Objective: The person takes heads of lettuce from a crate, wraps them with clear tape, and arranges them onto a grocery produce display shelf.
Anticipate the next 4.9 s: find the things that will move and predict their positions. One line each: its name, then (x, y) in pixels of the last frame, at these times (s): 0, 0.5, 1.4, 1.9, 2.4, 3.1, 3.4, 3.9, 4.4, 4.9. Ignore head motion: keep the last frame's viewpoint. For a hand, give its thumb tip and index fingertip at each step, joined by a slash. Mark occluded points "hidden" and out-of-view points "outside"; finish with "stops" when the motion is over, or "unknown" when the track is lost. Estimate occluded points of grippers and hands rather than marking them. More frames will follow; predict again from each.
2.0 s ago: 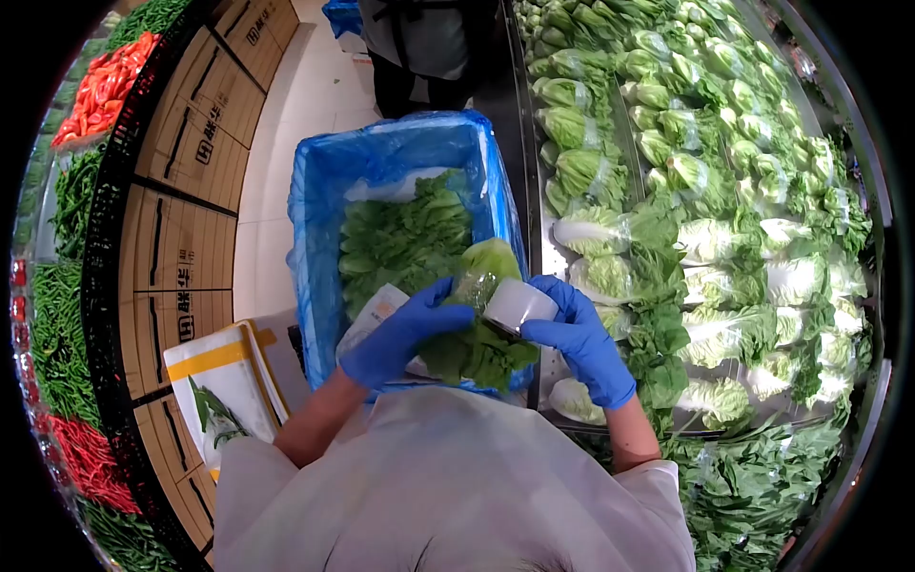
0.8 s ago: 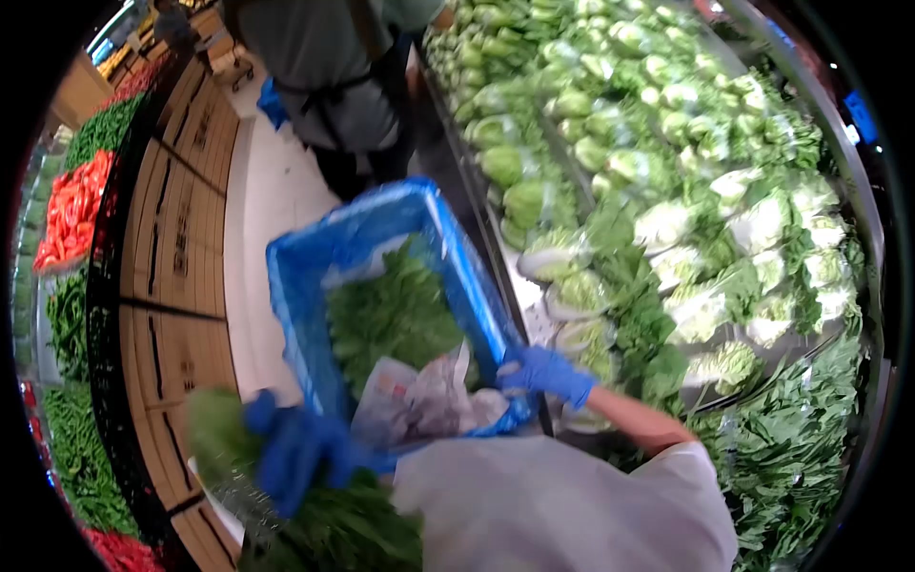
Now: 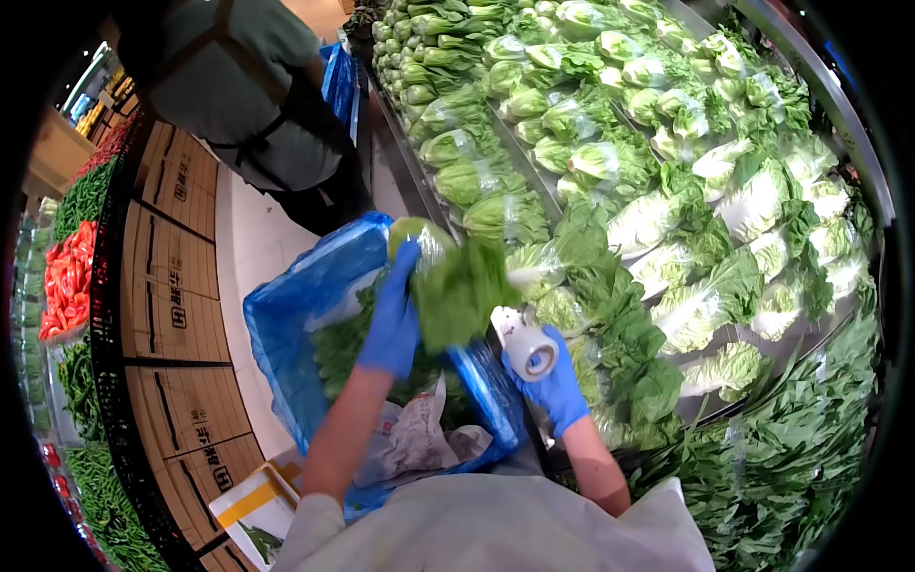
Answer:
green lettuce head: (446, 283) (494, 171) (479, 175) stops
green lettuce head: hidden hidden hidden hidden (430, 400) (397, 380) (373, 390) (355, 403) (315, 430) (338, 434)
roll of clear tape: (529, 350) (565, 371) (439, 408) hidden hidden (448, 417) (429, 413) (415, 390) (406, 410) (391, 444)
crumpled newspaper: (422, 438) (422, 438) (397, 435) (376, 470) (382, 462) (387, 447) stops
left hand: (416, 249)/(439, 241) (467, 157)/(456, 177) (379, 437)/(371, 428) (360, 380)/(362, 367) (443, 378)/(428, 350) (415, 370)/(395, 342) (385, 403)/(369, 369) (362, 411)/(339, 383) (303, 427)/(294, 383) (326, 444)/(334, 418)
right hand: (542, 328)/(519, 330) (577, 354)/(558, 353) (426, 380)/(428, 381) (405, 475)/(414, 462) (409, 473)/(414, 463) (431, 393)/(451, 384) (410, 396)/(429, 379) (396, 373)/(410, 366) (345, 424)/(349, 409) (374, 417)/(371, 417)

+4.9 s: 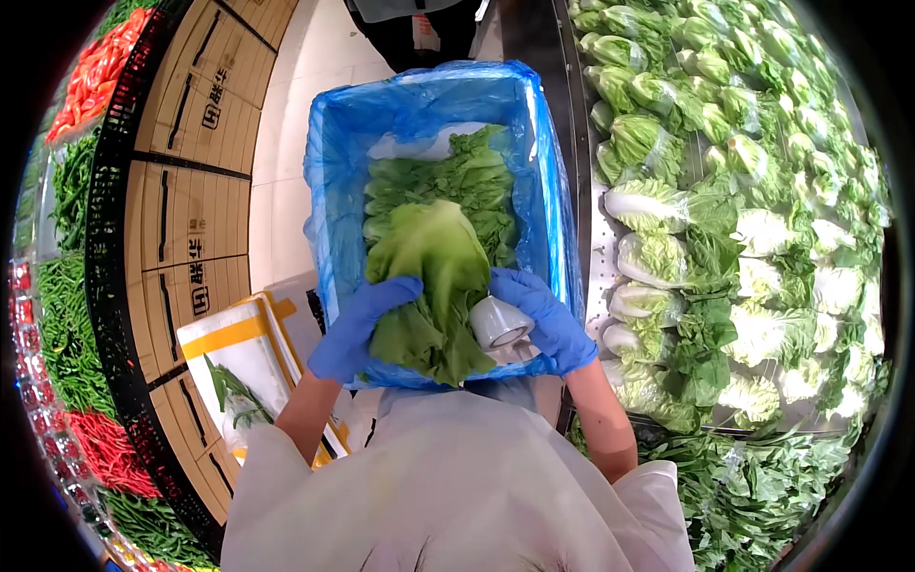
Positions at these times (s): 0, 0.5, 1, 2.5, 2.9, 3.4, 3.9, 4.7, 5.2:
green lettuce head: (432, 289) (415, 249) (506, 277) (559, 423) (562, 427) (540, 436) (566, 425) (557, 441) (480, 424)
roll of clear tape: (499, 325) (569, 311) (564, 323) (625, 332) (622, 320) (632, 327) (630, 335) (625, 339) (605, 376)
left hand: (423, 298)/(428, 264) (402, 309)/(399, 267) (517, 310)/(474, 244) (487, 450)/(574, 339) (494, 453)/(583, 348) (465, 462)/(557, 367) (512, 447)/(587, 367) (488, 470)/(578, 373) (474, 349)/(518, 333)
right hand: (496, 283)/(479, 280) (613, 281)/(559, 267) (579, 333)/(574, 290) (646, 372)/(655, 297) (638, 365)/(652, 297) (647, 362)/(654, 316) (634, 372)/(644, 330) (630, 373)/(637, 331) (631, 368)/(610, 309)

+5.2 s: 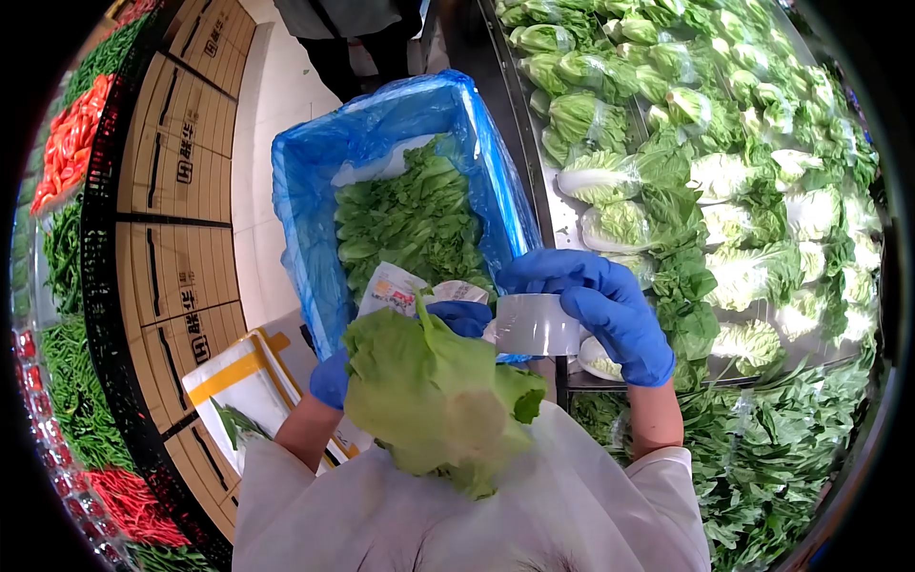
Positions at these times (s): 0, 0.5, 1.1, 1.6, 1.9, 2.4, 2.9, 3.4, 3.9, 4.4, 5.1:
green lettuce head: (440, 396) (455, 396) (446, 385) (454, 297) (477, 238) (480, 220) (467, 234) (443, 266) (501, 352) (528, 346) (459, 321)
roll of clear tape: (538, 325) (525, 324) (521, 320) (599, 308) (581, 307) (550, 305) (518, 303) (567, 310) (549, 288) (531, 268) (497, 319)
left hand: (419, 325)/(463, 307) (405, 415)/(455, 329) (413, 406)/(455, 317) (424, 325)/(453, 276) (481, 287)/(459, 235) (459, 284)/(446, 211) (459, 252)/(436, 219) (400, 254)/(423, 227) (482, 336)/(501, 322) (514, 383)/(519, 311) (479, 291)/(478, 259)
right hand: (561, 311)/(531, 262) (508, 330)/(486, 309) (513, 313)/(483, 297) (594, 276)/(583, 271) (489, 293)/(505, 291) (480, 277)/(501, 289) (482, 293)/(500, 252) (547, 334)/(570, 276) (540, 359)/(523, 321) (568, 258)/(525, 263) (517, 348)/(495, 289)

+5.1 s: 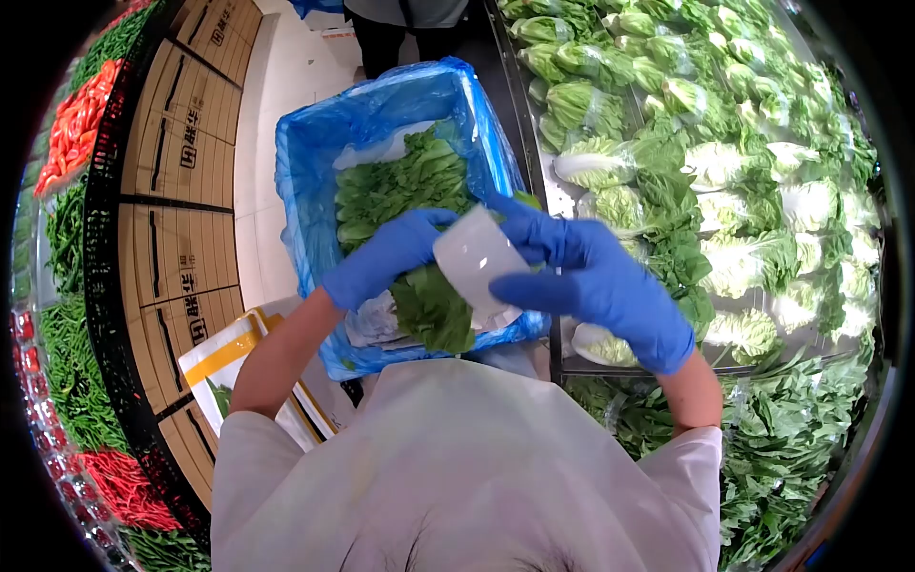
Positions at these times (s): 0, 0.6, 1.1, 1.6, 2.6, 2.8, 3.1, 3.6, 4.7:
green lettuce head: (450, 286) (476, 283) (515, 328) (467, 259) (466, 331) (459, 297) (494, 288) (479, 301) (400, 252)
roll of clear tape: (482, 263) (528, 319) (522, 215) (513, 319) (473, 254) (498, 278) (533, 299) (548, 287) (678, 281)
left hand: (469, 255)/(471, 227) (452, 246)/(462, 234) (497, 333)/(506, 276) (444, 243)/(451, 212) (486, 295)/(505, 252) (475, 274)/(488, 249) (454, 293)/(477, 251) (461, 275)/(479, 262) (352, 251)/(371, 216)
right hand: (500, 286)/(481, 239) (515, 345)/(511, 307) (549, 251)/(501, 218) (518, 378)/(507, 321) (499, 301)/(462, 251) (513, 339)/(489, 271) (535, 339)/(529, 284) (555, 318)/(544, 273) (692, 231)/(635, 189)

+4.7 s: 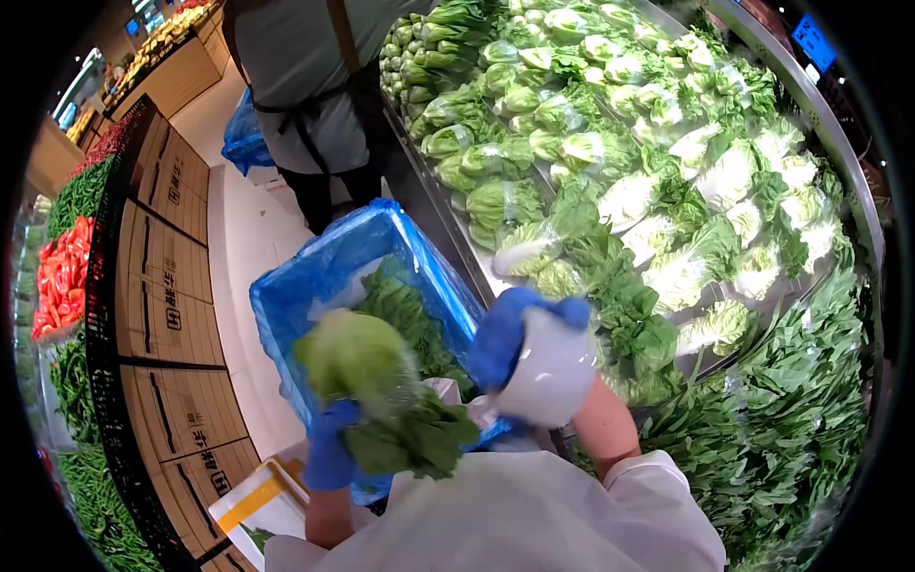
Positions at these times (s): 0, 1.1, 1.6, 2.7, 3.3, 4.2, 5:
green lettuce head: (379, 389) (475, 130) (478, 133) (445, 145) stops
green lettuce head: hidden hidden hidden (423, 361) (364, 370) (383, 377) (384, 362)
roll of clear tape: (546, 368) (547, 321) (548, 311) hidden hidden (430, 399) (487, 381)
left hand: (337, 403)/(345, 372) (490, 122)/(515, 133) (487, 142)/(486, 108) (433, 331)/(405, 317) (357, 382)/(345, 352) (371, 386)/(367, 361) (370, 365)/(341, 321)
right hand: (547, 327)/(493, 319) (562, 304)/(540, 306) (565, 293)/(543, 298) (434, 386)/(444, 372) (453, 367)/(454, 352) (412, 380)/(412, 364) (475, 358)/(472, 352)

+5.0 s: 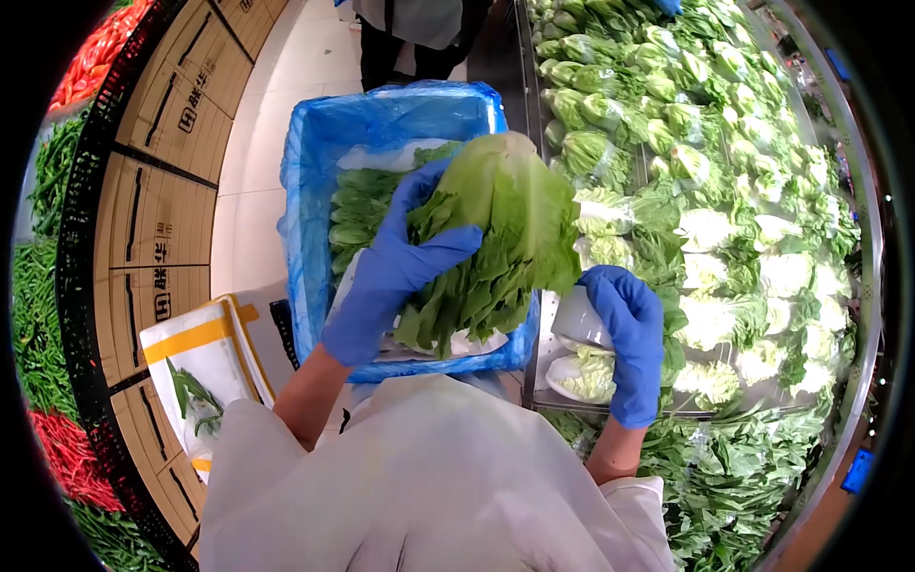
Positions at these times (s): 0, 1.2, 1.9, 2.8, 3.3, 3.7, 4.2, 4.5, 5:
green lettuce head: (489, 240) (354, 205) (401, 351) (449, 261) (406, 362) (467, 376) (476, 345) (469, 361) (484, 339)
roll of clear tape: (583, 317) (576, 319) (502, 303) (519, 303) (559, 261) (549, 255) (547, 243) (547, 237) (540, 228)
left hand: (482, 236)/(448, 168) (307, 199)/(346, 170) (373, 375)/(440, 230) (457, 280)/(412, 193) (389, 385)/(453, 237) (436, 416)/(525, 274) (459, 388)/(512, 240) (434, 400)/(503, 252) (462, 388)/(512, 251)
right hand: (589, 288)/(579, 280) (602, 257)/(577, 226) (481, 288)/(461, 221) (538, 308)/(522, 252) (580, 307)/(589, 241) (569, 319)/(588, 253) (554, 297)/(579, 223) (560, 296)/(582, 218) (549, 291)/(562, 223)

